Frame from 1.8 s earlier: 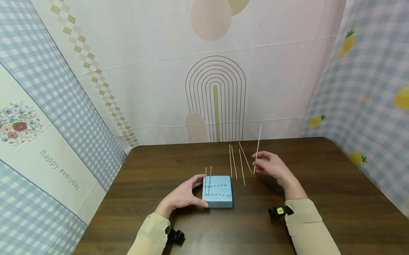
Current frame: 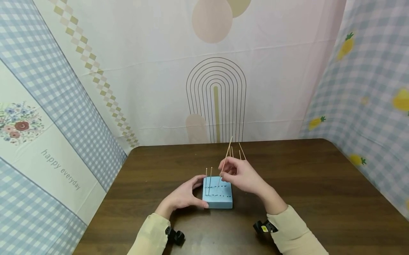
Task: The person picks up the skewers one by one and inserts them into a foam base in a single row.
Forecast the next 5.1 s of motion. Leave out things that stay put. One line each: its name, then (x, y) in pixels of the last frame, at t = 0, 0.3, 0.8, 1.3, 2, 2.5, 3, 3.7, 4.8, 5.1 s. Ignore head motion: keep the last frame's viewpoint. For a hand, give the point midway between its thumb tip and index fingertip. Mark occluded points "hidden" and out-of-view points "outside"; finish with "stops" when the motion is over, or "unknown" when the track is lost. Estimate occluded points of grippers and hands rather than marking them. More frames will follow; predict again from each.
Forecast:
thin wooden skewer: (226, 159) (220, 166) (220, 169) (220, 169) (221, 171) (217, 177) stops
right hand: (222, 173) (219, 177) (219, 178) (220, 177) (220, 179) (218, 186) (218, 188) (217, 190) (218, 191) (219, 192)

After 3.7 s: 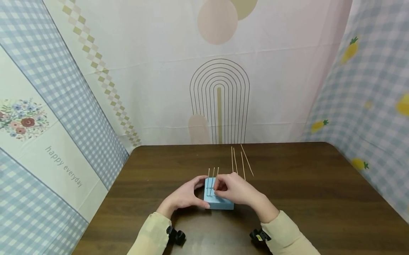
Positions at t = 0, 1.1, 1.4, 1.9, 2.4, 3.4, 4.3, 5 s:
thin wooden skewer: (247, 160) (247, 160) (247, 160) (247, 160) (247, 160) (248, 159) (255, 162) (257, 158)
right hand: (217, 192) (217, 194) (219, 195) (229, 186) (253, 162) (252, 163) (258, 163) (255, 162)

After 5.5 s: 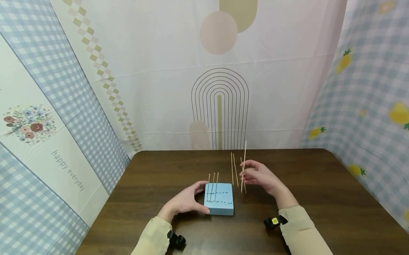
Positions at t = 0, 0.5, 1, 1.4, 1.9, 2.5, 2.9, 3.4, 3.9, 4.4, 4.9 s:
thin wooden skewer: (243, 166) (238, 164) (233, 169) (229, 170) (228, 171) (225, 176) (222, 179) (221, 184) stops
right hand: (244, 170) (237, 171) (228, 178) (226, 179) (224, 177) (223, 182) (221, 184) (220, 192) (220, 195) stops

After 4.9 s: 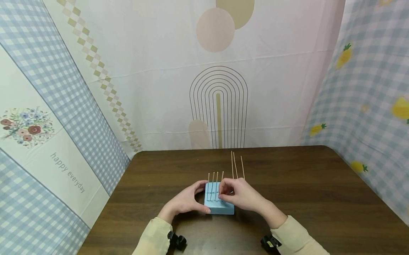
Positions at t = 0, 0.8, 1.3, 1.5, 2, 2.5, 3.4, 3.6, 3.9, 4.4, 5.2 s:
right hand: (221, 196) (220, 196) (220, 196) (220, 196) (220, 198) (220, 198) (223, 196) (224, 195) (227, 192) (239, 175) (244, 172)

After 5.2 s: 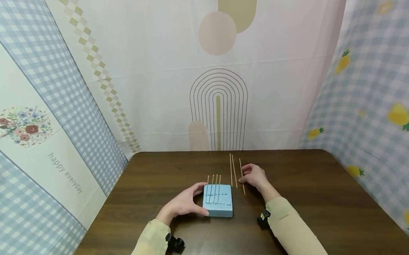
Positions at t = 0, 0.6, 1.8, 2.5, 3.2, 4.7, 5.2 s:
thin wooden skewer: (242, 176) (242, 176) (247, 170) (238, 171) (230, 174) (222, 187) (223, 187)
right hand: (243, 175) (244, 175) (248, 167) (238, 170) (228, 181) (222, 194) (221, 197)

